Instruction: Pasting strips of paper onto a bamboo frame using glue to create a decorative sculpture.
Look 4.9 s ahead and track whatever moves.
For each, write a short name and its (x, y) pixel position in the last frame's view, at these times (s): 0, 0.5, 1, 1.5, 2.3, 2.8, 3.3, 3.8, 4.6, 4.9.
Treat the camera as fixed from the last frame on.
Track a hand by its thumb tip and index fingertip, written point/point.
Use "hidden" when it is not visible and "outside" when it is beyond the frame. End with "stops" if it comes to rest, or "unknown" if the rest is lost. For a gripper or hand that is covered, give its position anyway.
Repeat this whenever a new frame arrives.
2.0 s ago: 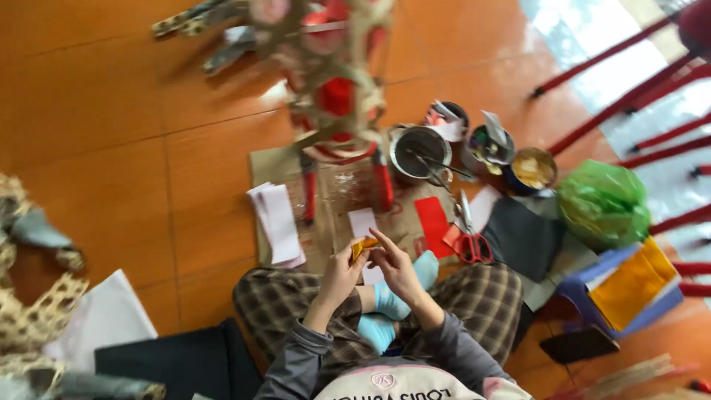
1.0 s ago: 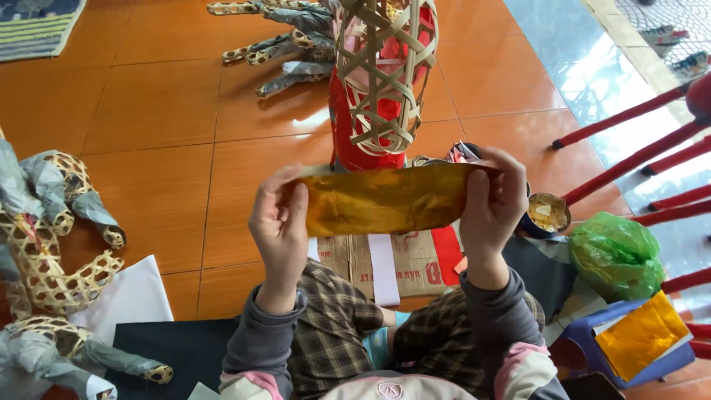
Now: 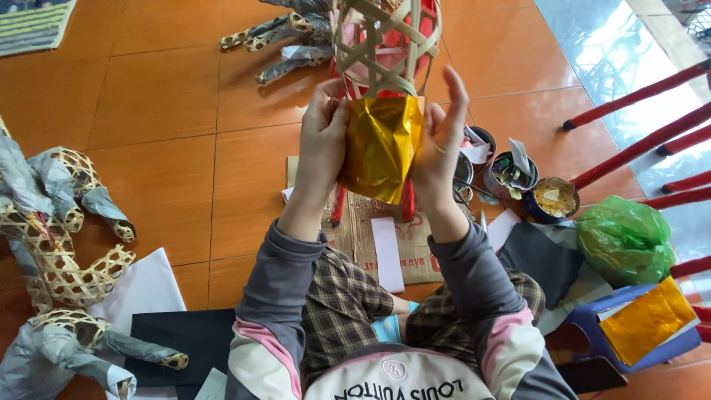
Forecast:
gold foil sheet: (381, 147) (381, 137) (382, 140) (387, 139) (287, 72) (202, 111) (254, 146) (253, 142) (274, 150) (280, 165)
red paper-covered bamboo horse frame: (383, 72) (383, 72) (383, 72) (380, 84) (324, 87) (246, 98) (272, 107) (285, 109) (285, 116) (289, 125)
left hand: (345, 101)/(351, 85) (347, 94)/(343, 75) (324, 100)/(284, 68) (385, 89)/(367, 63) (244, 24)/(285, 16) (134, 108)/(167, 80) (201, 140)/(224, 125) (207, 137)/(219, 126) (220, 158)/(250, 138) (227, 168)/(252, 149)
right hand: (421, 113)/(445, 75) (427, 106)/(443, 73) (422, 124)/(445, 72) (421, 128)/(442, 74) (368, 109)/(371, 66) (262, 169)/(268, 150) (293, 160)/(301, 134) (300, 155)/(277, 102) (310, 191)/(333, 152) (331, 194)/(358, 151)

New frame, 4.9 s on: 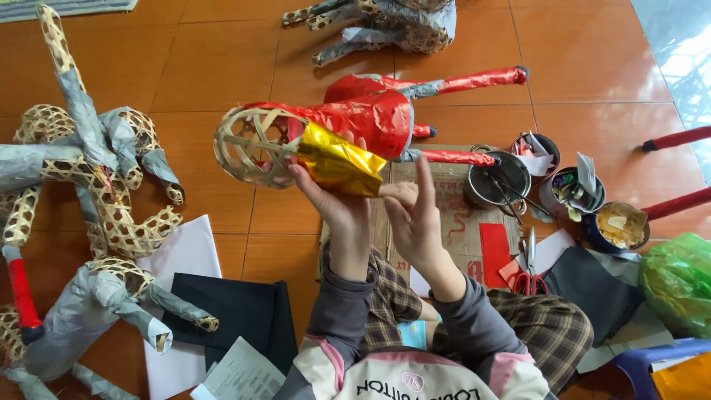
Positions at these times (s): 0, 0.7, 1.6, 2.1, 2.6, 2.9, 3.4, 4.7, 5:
gold foil sheet: (339, 160) (351, 188) (358, 168) (363, 168) (365, 162) (354, 161) (356, 162) (350, 160) (350, 161)
red paper-covered bamboo horse frame: (355, 120) (350, 134) (358, 123) (358, 123) (362, 119) (357, 119) (363, 116) stops
left hand: (289, 159)/(311, 139) (308, 183)/(346, 157) (322, 181)/(340, 154) (327, 175)/(357, 151) (328, 177)/(372, 162) (307, 165)/(340, 143) (323, 165)/(332, 141) (321, 174)/(339, 151) (324, 175)/(344, 152)
right hand: (388, 197)/(426, 158) (367, 230)/(350, 230) (364, 187)/(368, 175) (347, 238)/(343, 204) (368, 225)/(362, 213) (400, 206)/(384, 208) (363, 163)/(366, 140) (387, 170)/(379, 167) (389, 175)/(382, 167)

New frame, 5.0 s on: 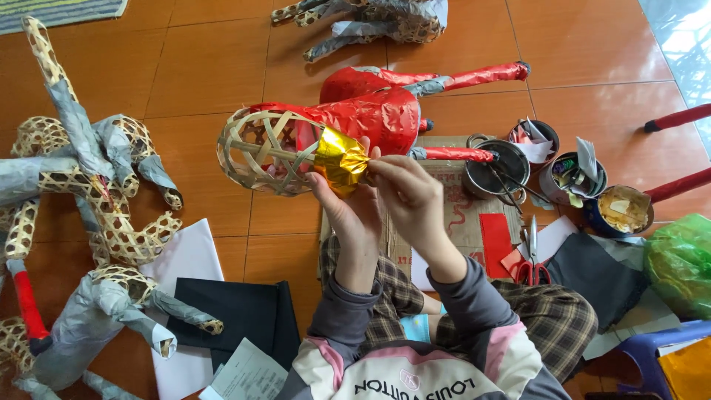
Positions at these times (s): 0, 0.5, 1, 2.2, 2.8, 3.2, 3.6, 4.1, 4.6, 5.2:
gold foil sheet: (340, 160) (348, 160) (344, 163) (333, 145) (363, 36) (428, 101) (422, 103) (451, 129) (461, 148) (452, 150)
red paper-covered bamboo horse frame: (353, 117) (357, 114) (354, 113) (352, 103) (418, 46) (431, 50) (418, 44) (449, 66) (454, 79) (444, 79)
left hand: (313, 175)/(335, 150) (319, 174)/(335, 146) (311, 171)/(327, 140) (300, 160)/(328, 127) (314, 11)/outside (411, 76)/(432, 42) (410, 76)/(426, 91) (450, 112)/(459, 76) (450, 140)/(456, 94) (405, 98)/(453, 84)
right hand: (379, 172)/(370, 165) (378, 178)/(377, 163) (357, 173)/(344, 105) (340, 189)/(354, 112) (375, 150)/(354, 126) (395, 160)/(386, 137) (413, 165)/(395, 142) (578, 223)/(607, 163) outside outside/(540, 16)

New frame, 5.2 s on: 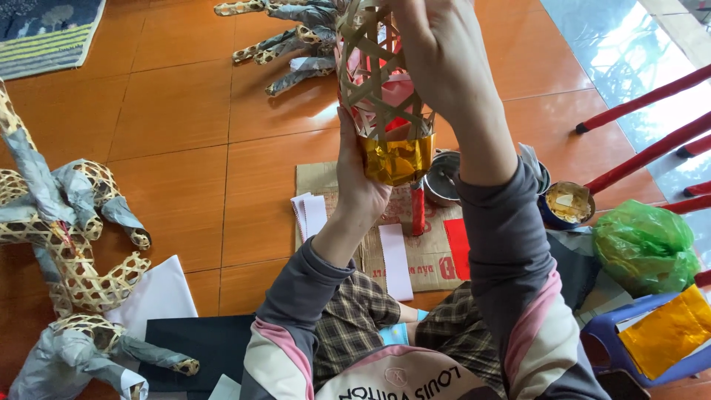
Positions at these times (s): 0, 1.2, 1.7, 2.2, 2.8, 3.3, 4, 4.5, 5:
gold foil sheet: (397, 158) (390, 149) (380, 106) (395, 89) (383, 98) (383, 91) stops
red paper-covered bamboo horse frame: (383, 98) (387, 84) (378, 63) (391, 53) (385, 59) (385, 45) stops
thin glue brush: (463, 195) (463, 195) (463, 195) (463, 195) (458, 190) (440, 201) (428, 263) (390, 234) (406, 294)
white-backed red paper strip: (396, 261) (396, 261) (396, 261) (396, 261) (396, 261) (396, 261) (386, 246) (388, 247) (392, 252)
left hand: (342, 113)/(383, 98) (359, 206)/(349, 188) (348, 170)/(351, 169) (359, 179)/(348, 177) (365, 200)/(338, 194) (391, 275)/(384, 270) (386, 261)/(381, 253) (393, 260)/(391, 267) (393, 271)/(393, 277)
right hand: outside/(426, 37) (428, 157)/(428, 146) (419, 166)/(414, 165) (414, 157)/(413, 155) (432, 190)/(435, 181) (448, 218)/(447, 206) (430, 258)/(426, 249) (408, 262)/(398, 246) (425, 313)/(421, 306)

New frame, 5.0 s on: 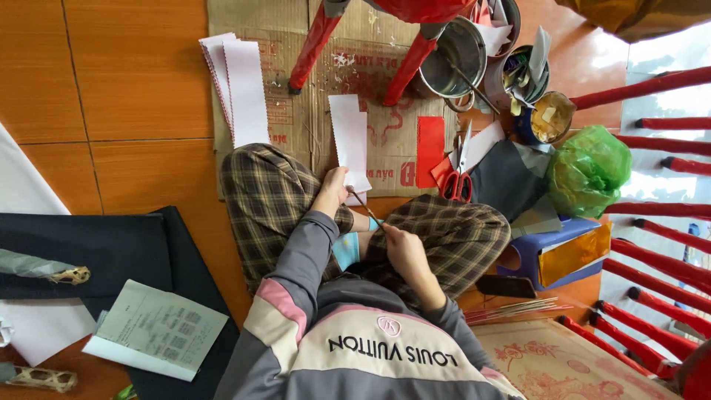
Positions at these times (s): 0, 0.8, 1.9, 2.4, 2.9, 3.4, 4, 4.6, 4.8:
thin glue brush: (366, 206) (360, 139) (455, 112) (523, 133) (523, 133) hidden hidden hidden hidden
white-backed red paper strip: (349, 142) (363, 164) (379, 161) (451, 180) (558, 113) outside hidden hidden hidden
left hand: (348, 168)/(345, 171) (360, 183)/(354, 184) (371, 186)/(363, 159) (411, 176)/(414, 130) (446, 126)/(453, 96) outside unknown
right hand: (388, 235)/(383, 225) (381, 175)/(370, 156) (453, 147)/(454, 136) (473, 119)/(419, 142) (591, 54)/(493, 54) outside unknown

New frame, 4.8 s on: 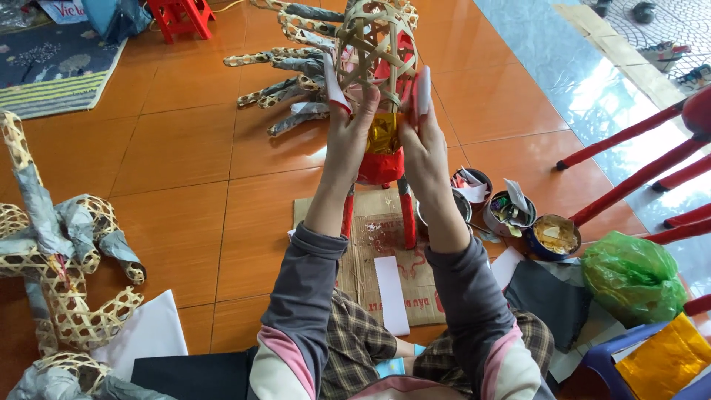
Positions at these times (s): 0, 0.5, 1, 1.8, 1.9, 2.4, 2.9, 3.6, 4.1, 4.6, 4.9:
red paper-covered bamboo horse frame: (380, 89) (380, 89) (380, 89) (380, 89) (380, 89) (380, 89) (380, 89) (380, 89) (380, 89) (368, 113) (372, 89)
white-backed red paper strip: (422, 91) (414, 88) (339, 85) (347, 82) (348, 84) (353, 70) (347, 95) (347, 95) (347, 95) (354, 91) hidden
left hand: (373, 89)/(326, 55) (371, 93)/(328, 57) (373, 94)/(349, 72) (356, 89)/(339, 72) (354, 88)/(343, 70) (339, 86)/(344, 69) (359, 162)/(364, 157) (368, 172)/(377, 154) (358, 210)/(359, 188) (327, 300)/(330, 293) (321, 298)/(325, 293)
right hand: (407, 123)/(417, 78) (412, 86)/(413, 87) (411, 99)/(420, 91) (409, 91)/(419, 91) (410, 90)/(420, 90) (408, 80)/(421, 86) (412, 143)/(412, 146) (376, 160)/(380, 174) (397, 184)/(391, 186) (330, 170)/(340, 171) (358, 120)/(362, 123)

